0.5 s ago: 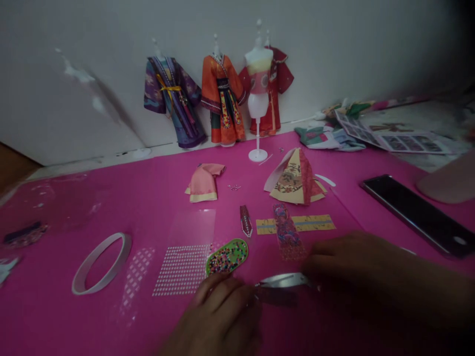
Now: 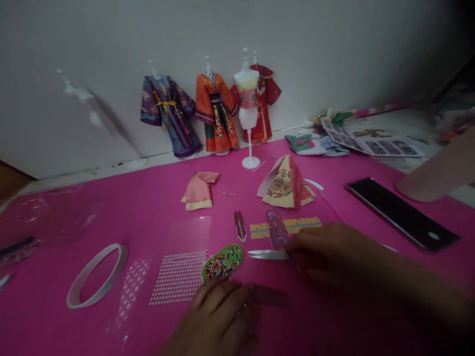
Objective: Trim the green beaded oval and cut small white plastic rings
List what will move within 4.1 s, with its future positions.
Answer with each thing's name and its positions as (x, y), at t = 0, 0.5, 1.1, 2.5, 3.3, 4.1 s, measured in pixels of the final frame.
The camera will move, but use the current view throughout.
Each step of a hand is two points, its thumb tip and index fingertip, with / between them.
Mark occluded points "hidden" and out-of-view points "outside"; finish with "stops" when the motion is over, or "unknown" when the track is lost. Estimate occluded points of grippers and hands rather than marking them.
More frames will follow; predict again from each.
red-handled scissors: (286, 255) (282, 265) (280, 271) (282, 258) (285, 241) hidden
left hand: (255, 325)/(263, 310) (252, 324)/(266, 312) (228, 299)/(237, 303) (199, 283)/(196, 302) (189, 346)/outside outside/(294, 355)
right hand: (309, 265)/(286, 262) (312, 273)/(285, 269) (298, 268)/(278, 267) (299, 255)/(281, 251) (293, 257)/(284, 238) unknown

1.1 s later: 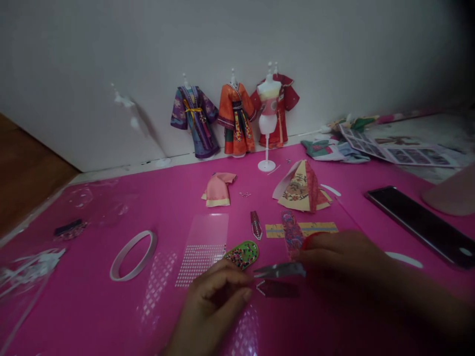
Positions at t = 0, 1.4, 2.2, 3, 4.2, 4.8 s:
red-handled scissors: (295, 268) (298, 255) (302, 238) hidden (313, 238) (313, 235)
dark red pointed strip: (278, 289) (278, 289) (278, 289) (278, 289) (278, 289) (279, 301)
left hand: (248, 285)/(256, 289) (224, 267)/(220, 284) (215, 318)/(240, 344) outside/(309, 340) (301, 352)/(293, 311) (281, 351)/(283, 314)
right hand: (313, 266)/(293, 264) (315, 254)/(297, 248) (309, 254)/(301, 236) unknown

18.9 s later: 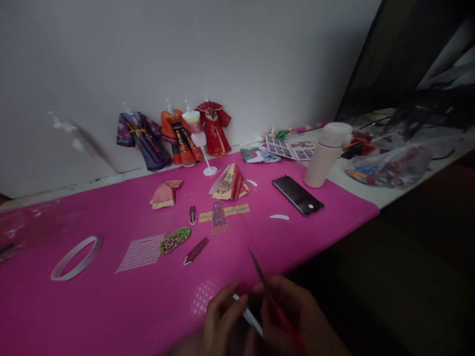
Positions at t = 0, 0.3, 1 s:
red-handled scissors: (270, 297) (265, 305) outside
small white plastic ring: hidden (233, 318) outside
right hand: (254, 324)/(248, 300) (248, 331)/(244, 309) outside

